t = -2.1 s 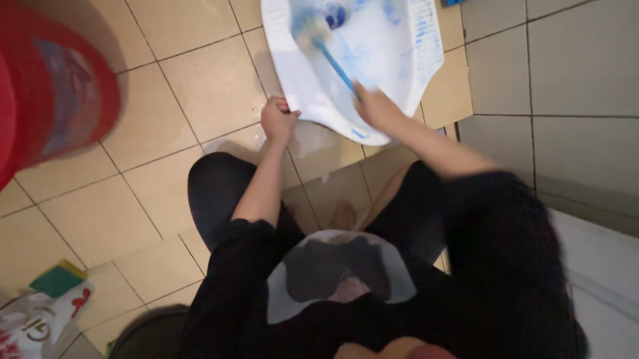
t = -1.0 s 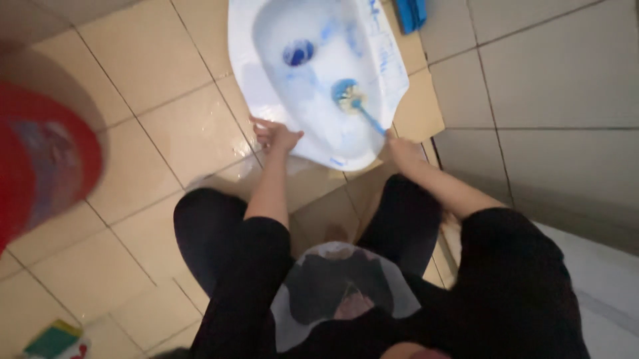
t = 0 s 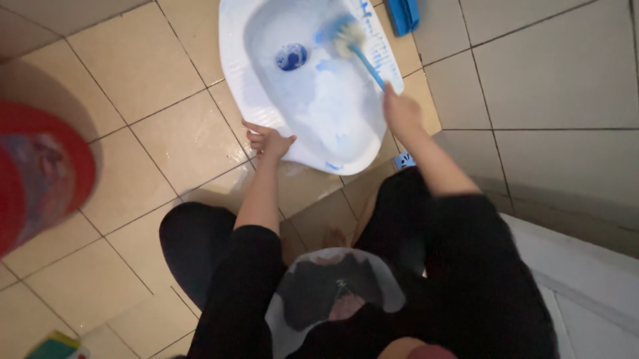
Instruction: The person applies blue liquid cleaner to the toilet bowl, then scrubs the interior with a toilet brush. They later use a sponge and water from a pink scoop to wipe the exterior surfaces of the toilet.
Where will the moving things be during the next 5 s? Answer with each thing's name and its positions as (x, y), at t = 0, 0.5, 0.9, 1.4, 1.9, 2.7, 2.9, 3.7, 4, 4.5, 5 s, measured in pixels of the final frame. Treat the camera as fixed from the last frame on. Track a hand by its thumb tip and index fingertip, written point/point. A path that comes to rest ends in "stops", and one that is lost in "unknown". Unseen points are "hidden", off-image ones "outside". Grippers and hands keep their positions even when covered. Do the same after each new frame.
blue toilet brush: (366, 64) (388, 90) (386, 89) (380, 80) (361, 80) (334, 51) (312, 93) (359, 162) (359, 141) (378, 151) (321, 114)
left hand: (294, 137)/(240, 126) (296, 134)/(242, 123) (296, 134)/(242, 123) (295, 132)/(240, 123) (296, 135)/(241, 123) (296, 133)/(240, 121) (297, 132)/(240, 120) (295, 131)/(241, 122) (296, 134)/(245, 124) (296, 132)/(243, 127) (284, 139)/(272, 121)
right hand: (384, 96)/(385, 83) (402, 114)/(402, 105) (400, 116)/(401, 105) (398, 112)/(400, 102) (380, 106)/(381, 98) (351, 82)/(353, 77) (336, 108)/(337, 103) (395, 177)/(395, 172) (390, 158)/(388, 148) (387, 188)/(384, 186) (334, 139)/(335, 131)

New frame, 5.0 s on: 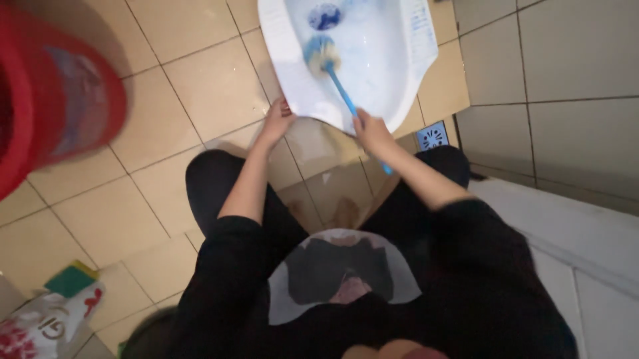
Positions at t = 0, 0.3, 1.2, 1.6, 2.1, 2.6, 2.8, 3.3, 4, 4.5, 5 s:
blue toilet brush: (342, 92) (316, 24) outside (322, 69) (330, 84) (347, 89) (333, 60) (336, 82) (355, 93) (331, 27) (346, 15)
left hand: (301, 115)/(291, 96) (299, 108)/(281, 83) (295, 104)/(273, 74) (296, 105)/(274, 80) (294, 113)/(274, 84) (290, 101)/(273, 75) (289, 103)/(274, 76) (284, 104)/(268, 75) (291, 101)/(271, 77) (294, 74)/(265, 82) (294, 68)/(265, 72)
right hand: (353, 119)/(354, 111) (331, 63)/(335, 52) (328, 13)/(333, 2) (333, 89)/(334, 83) (343, 109)/(341, 104) (363, 107)/(360, 104) (351, 82)/(346, 83) (348, 102)/(343, 104) (377, 107)/(378, 106) (336, 31)/(335, 33) (371, 21)/(364, 18)

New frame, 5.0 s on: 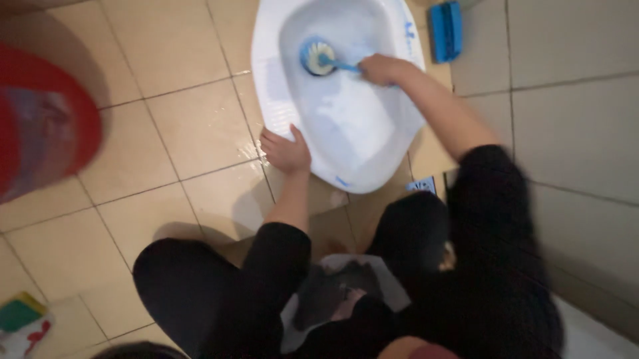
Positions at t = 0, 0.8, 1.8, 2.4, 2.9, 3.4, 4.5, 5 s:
blue toilet brush: (343, 66) (329, 40) (338, 41) (331, 37) (347, 43) (373, 40) (338, 86) (351, 119)
right hand: (367, 74)/(360, 70) (338, 39)/(342, 39) (345, 53)/(345, 46) (343, 37)/(348, 35) (360, 41)/(361, 39) (387, 45)/(387, 39) (359, 96)/(358, 92) (369, 136)/(368, 128)

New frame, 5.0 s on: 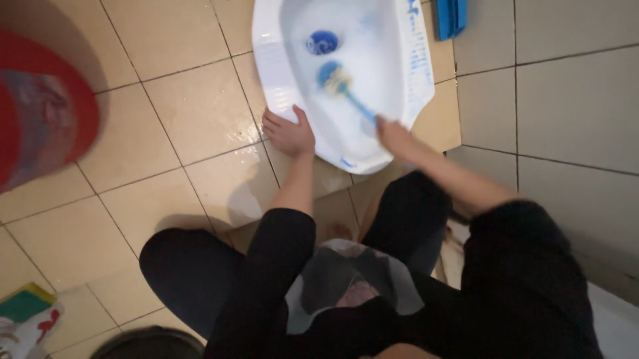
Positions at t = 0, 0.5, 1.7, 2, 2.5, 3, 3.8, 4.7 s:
blue toilet brush: (358, 105) (363, 114) (278, 121) (278, 113) (248, 119) (245, 87) stops
green and yellow sponge: (26, 302) (26, 302) (26, 302) (67, 312) (59, 263) (150, 68) (145, 110) (269, 159)
white and red Giv soap pouch: (25, 334) (25, 334) (25, 334) (25, 334) (25, 334) (25, 334) (25, 334) (49, 252)
left hand: (294, 107)/(265, 109) (294, 108)/(266, 111) (133, 282)/(117, 287) (91, 311)/(53, 334) (58, 271)/(45, 270) (143, 74)/(131, 66) (14, 216)/outside (0, 288)/outside
right hand: (376, 123)/(375, 116) (376, 136)/(377, 127) (292, 159)/(291, 145) (292, 167)/(286, 147) (263, 187)/(255, 176) (121, 81)/(110, 75) (96, 89)/(103, 103) (273, 153)/(260, 139)

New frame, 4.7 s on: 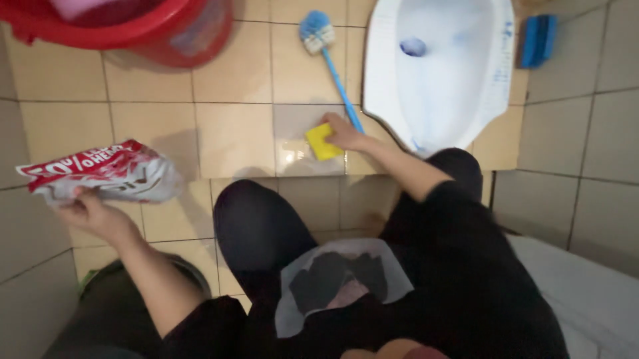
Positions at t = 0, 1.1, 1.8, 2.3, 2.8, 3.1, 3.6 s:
green and yellow sponge: (323, 142) hidden (342, 124) (340, 133) (337, 140) stops
white and red Giv soap pouch: (103, 175) (314, 140) (321, 177) (330, 176) (335, 171) (334, 170) (329, 174)
left hand: (78, 185)/(56, 183) (312, 157)/(307, 138) (318, 177)/(322, 164) (325, 176)/(323, 166) (331, 171)/(325, 163) (330, 166)/(326, 162) (326, 158)/(320, 156)
right hand: (331, 136)/(323, 120) (344, 146)/(337, 137) (352, 114)/(338, 104) (343, 157)/(335, 129) (339, 162)/(335, 141) (340, 159)/(339, 133) (339, 164)/(334, 138)

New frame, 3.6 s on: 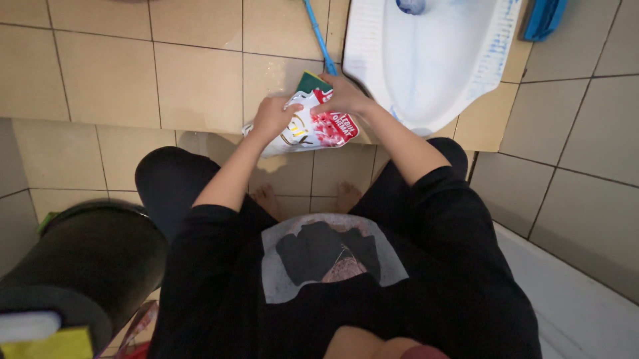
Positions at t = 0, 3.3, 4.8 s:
green and yellow sponge: (313, 85) (390, 24) (391, 78)
white and red Giv soap pouch: (303, 126) (126, 191) (126, 191)
left hand: (301, 107)/(295, 105) outside (215, 6)/(209, 11)
right hand: (314, 114)/(312, 86) outside (376, 90)/(377, 74)

